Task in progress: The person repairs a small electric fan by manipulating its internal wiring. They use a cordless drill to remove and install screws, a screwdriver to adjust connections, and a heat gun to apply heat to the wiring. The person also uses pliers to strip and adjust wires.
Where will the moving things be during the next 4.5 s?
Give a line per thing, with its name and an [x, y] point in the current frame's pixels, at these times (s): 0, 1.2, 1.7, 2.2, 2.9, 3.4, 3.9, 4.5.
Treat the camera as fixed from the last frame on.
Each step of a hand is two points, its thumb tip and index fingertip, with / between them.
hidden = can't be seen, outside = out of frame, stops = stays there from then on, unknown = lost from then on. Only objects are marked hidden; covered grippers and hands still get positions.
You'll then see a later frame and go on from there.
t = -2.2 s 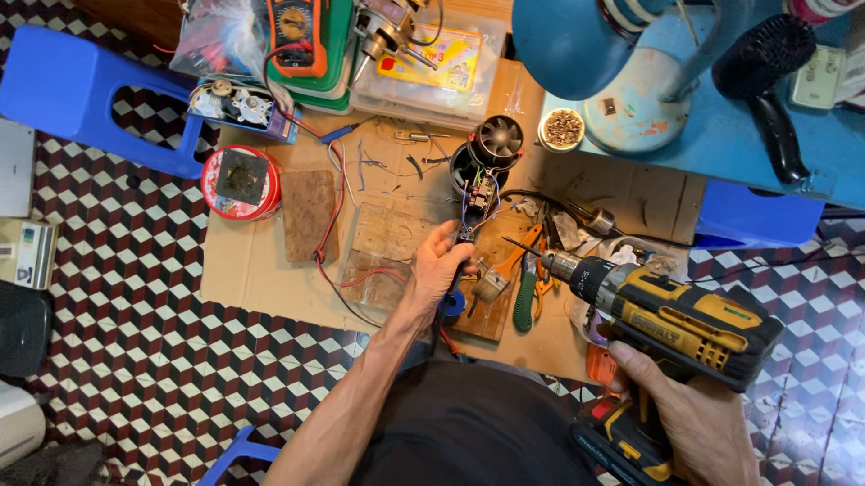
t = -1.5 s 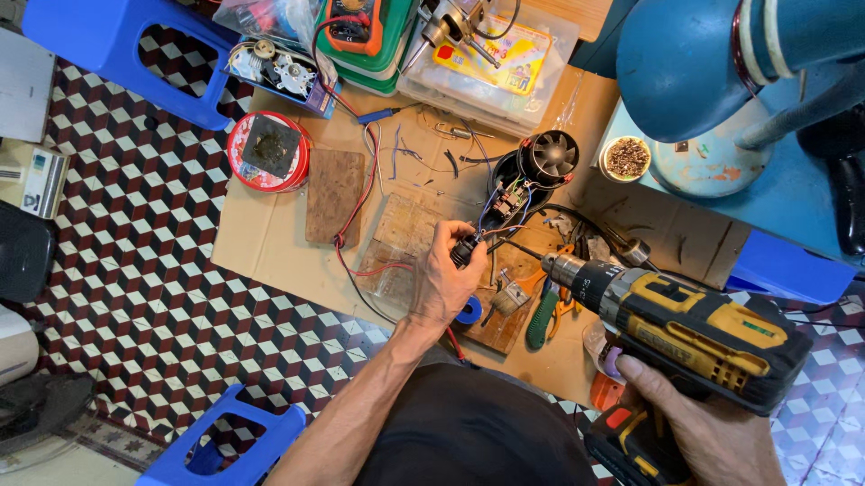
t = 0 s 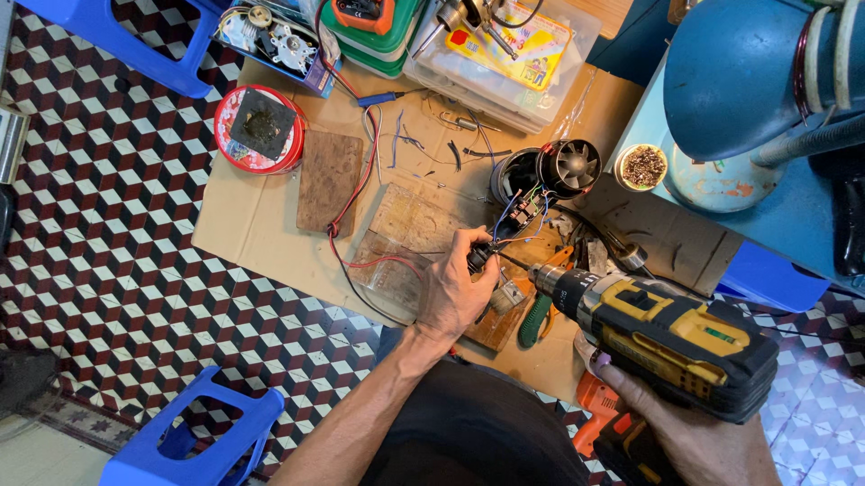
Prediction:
left hand: [495, 257]/[479, 236] [490, 255]/[486, 238] [492, 254]/[487, 239] [492, 260]/[487, 242] [496, 260]/[490, 245] [498, 258]/[491, 241] stops

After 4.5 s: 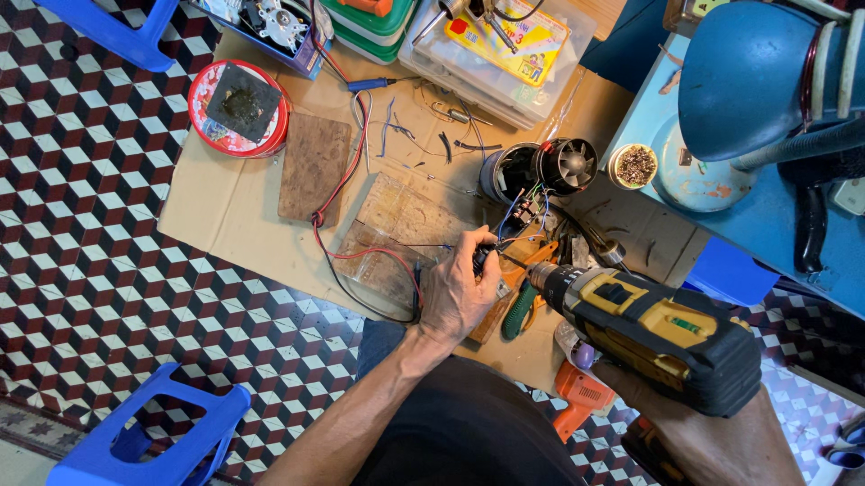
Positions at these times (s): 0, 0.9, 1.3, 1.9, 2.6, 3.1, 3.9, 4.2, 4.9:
yellow and black cordless drill: [651, 339] [652, 332] [660, 333] [665, 331] [677, 339] [684, 350] [678, 366] [747, 403] [679, 338]
opened black fan assembly with cord: [531, 204] [530, 201] [531, 202] [530, 202] [523, 190] [509, 196] [519, 210] [519, 210] [528, 209]
left hand: [492, 252]/[485, 236] [494, 252]/[485, 235] [496, 254]/[486, 236] [496, 255]/[484, 234] [490, 252]/[474, 214] [480, 262]/[446, 208] [510, 242]/[522, 243] [422, 209]/[435, 224] [454, 227]/[465, 237]
right hand: [597, 367]/[604, 315] [588, 358]/[601, 314] [600, 363]/[619, 307] [608, 365]/[625, 317] [633, 355]/[635, 329] [643, 360]/[623, 338] [641, 377]/[623, 349] [715, 410]/[694, 374] [644, 334]/[632, 332]

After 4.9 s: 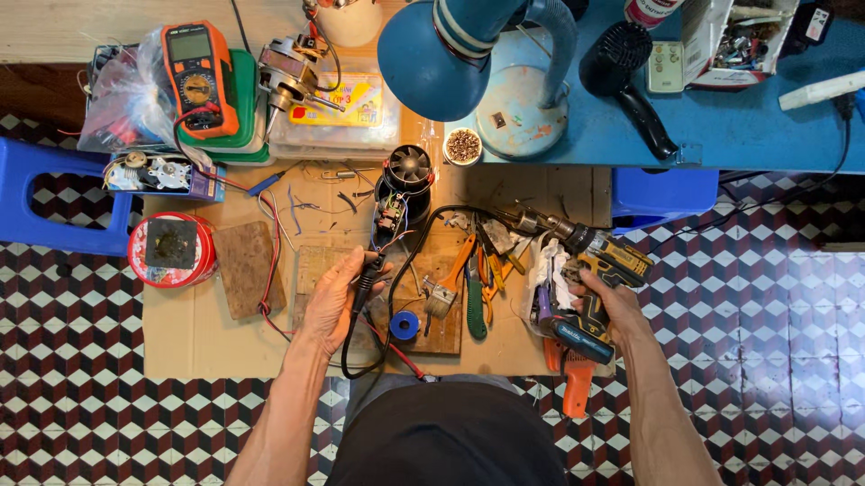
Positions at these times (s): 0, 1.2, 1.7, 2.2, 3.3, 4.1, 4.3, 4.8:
yellow and black cordless drill: [603, 262] [520, 235] [495, 237] stops
opened black fan assembly with cord: [393, 213] [403, 209] [406, 207] [401, 205] [406, 200] [411, 207] [409, 206] [401, 211]
purple-handled screwdriver: [545, 300] [545, 300] [560, 305] [611, 331] [472, 294] [482, 282] [473, 279] [485, 281]
left hand: [354, 253]/[372, 258] [371, 255]/[388, 259] [373, 255]/[392, 261] [371, 238]/[390, 249] [384, 230]/[401, 242] [396, 242]/[405, 259] [389, 242]/[401, 256] [380, 248]/[399, 261]
right hand: [583, 273]/[580, 277] [490, 258]/[509, 260] [561, 306]/[581, 312] [617, 337]/[627, 333] [481, 299]/[484, 292] [437, 275]/[447, 260] [421, 267]/[426, 258] [415, 265]/[419, 258]

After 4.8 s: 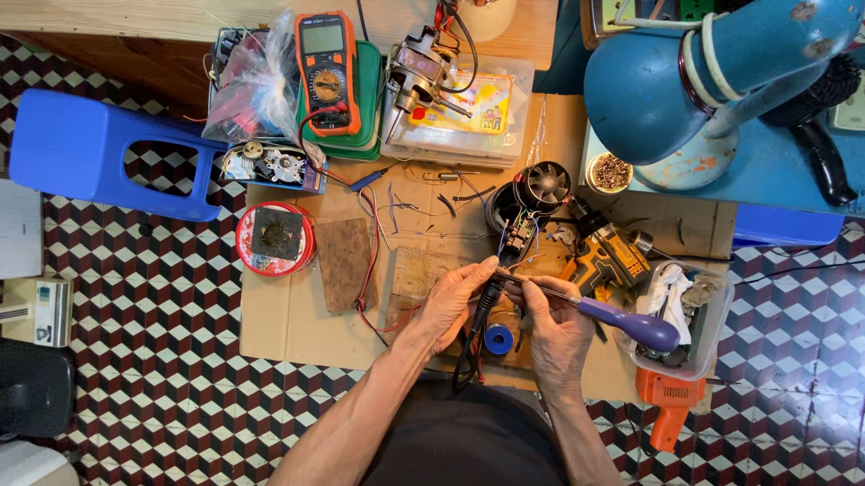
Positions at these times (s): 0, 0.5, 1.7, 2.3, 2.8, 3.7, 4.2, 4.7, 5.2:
purple-handled screwdriver: [608, 315] [627, 305] [613, 338] [614, 340] [613, 342] [607, 335] [603, 335] [588, 343] [556, 353]
left hand: [487, 261]/[502, 275] [476, 262]/[493, 283] [495, 296]/[498, 259] [495, 296]/[489, 271] [490, 290]/[496, 280] [494, 293]/[496, 283] stops
right hand: [531, 288]/[533, 279] [558, 280]/[554, 273] [538, 310]/[541, 298] [538, 313]/[542, 299] [537, 313]/[541, 301] [534, 308]/[537, 296] [532, 310]/[535, 297] [522, 314]/[530, 297] [512, 317]/[518, 301]

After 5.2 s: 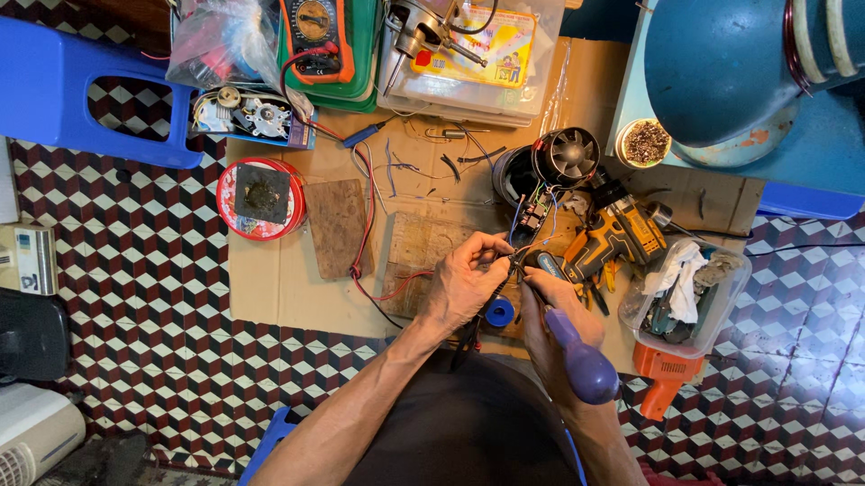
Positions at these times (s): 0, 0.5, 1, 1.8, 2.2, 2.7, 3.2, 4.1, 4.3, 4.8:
purple-handled screwdriver: [569, 337] [555, 336] [596, 290] [637, 275] [630, 267] [644, 268] [631, 275] [631, 259] [628, 258] [624, 253]
left hand: [506, 263]/[507, 254] [509, 264]/[510, 253] [513, 262]/[506, 239] [517, 257]/[516, 234] [521, 255]/[519, 231] [515, 254]/[520, 232] [514, 253]/[521, 231] [517, 249]/[526, 226] [515, 249]/[518, 226] [517, 247]/[518, 225]
right hand: [521, 293]/[529, 277] [516, 292]/[522, 276] [535, 271]/[543, 263] [549, 265]/[553, 253] [550, 263]/[554, 247] [554, 259]/[561, 247] [544, 254]/[553, 254] [549, 257]/[555, 247] [544, 247]/[552, 245] [546, 249]/[553, 242]

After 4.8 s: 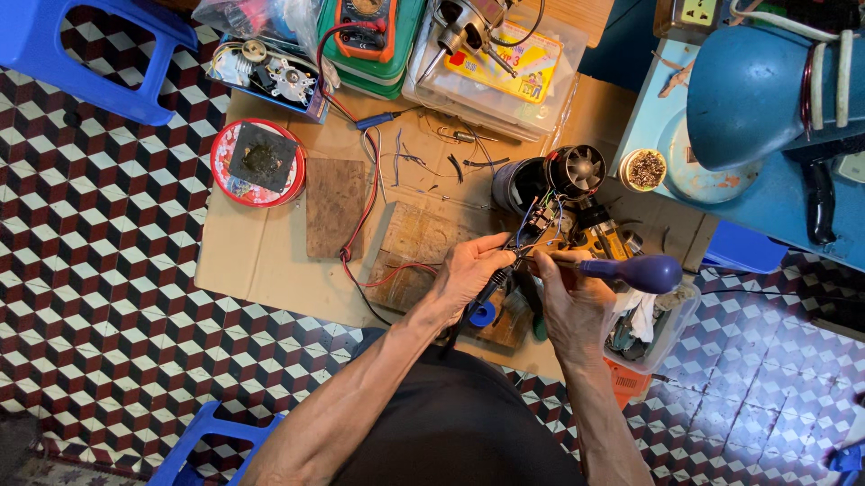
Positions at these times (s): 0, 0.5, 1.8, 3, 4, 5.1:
purple-handled screwdriver: [611, 270] [626, 273] [611, 270] [621, 260] [596, 255] [609, 256]
left hand: [510, 256]/[509, 237] [510, 255]/[507, 235] [513, 258]/[511, 235] [523, 263]/[516, 232] [521, 255]/[521, 244] [528, 268]/[516, 229]
right hand: [542, 258]/[548, 253] [548, 256]/[553, 250] [535, 254]/[542, 250] [546, 253]/[551, 246] [621, 283]/[633, 234] [609, 261]/[651, 238]

